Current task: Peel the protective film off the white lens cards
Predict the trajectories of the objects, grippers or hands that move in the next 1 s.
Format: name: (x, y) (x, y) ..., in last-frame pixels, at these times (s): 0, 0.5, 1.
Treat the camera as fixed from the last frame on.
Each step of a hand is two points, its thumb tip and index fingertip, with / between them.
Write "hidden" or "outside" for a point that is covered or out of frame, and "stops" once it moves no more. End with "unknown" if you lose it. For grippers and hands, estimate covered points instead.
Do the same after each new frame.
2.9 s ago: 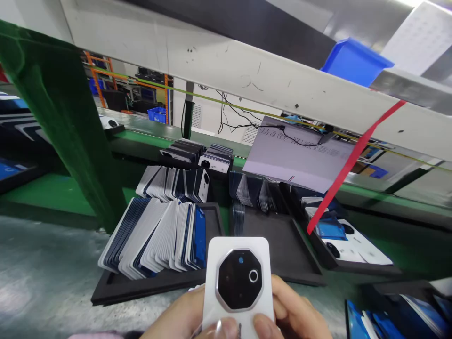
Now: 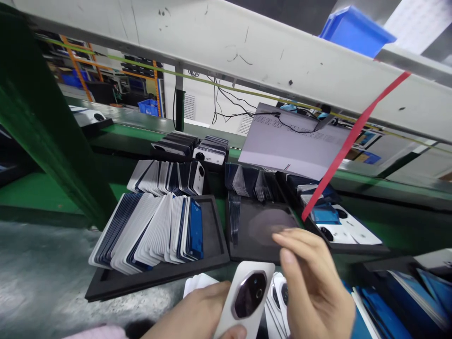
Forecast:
white phone back cover with black lens: (244, 307) (245, 310) (238, 298)
clear protective film: (268, 228) (230, 270) (279, 241)
right hand: (285, 246)/(272, 239) (247, 279)/(239, 296) (310, 252)/(315, 252)

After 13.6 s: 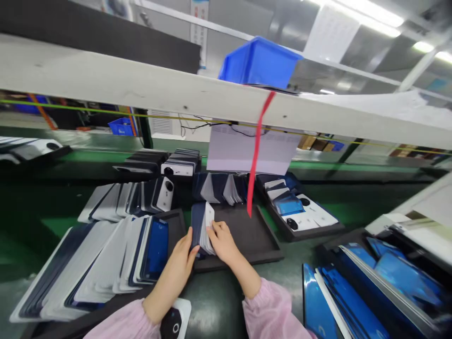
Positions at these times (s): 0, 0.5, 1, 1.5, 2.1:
white phone back cover with black lens: (175, 322) (175, 322) (175, 322) outside outside
left hand: (200, 244)/(197, 230) (203, 224)/(198, 214) (202, 235)/(198, 223) outside outside
right hand: (205, 228)/(207, 222) (210, 226)/(214, 220) (214, 228)/(217, 218) outside outside

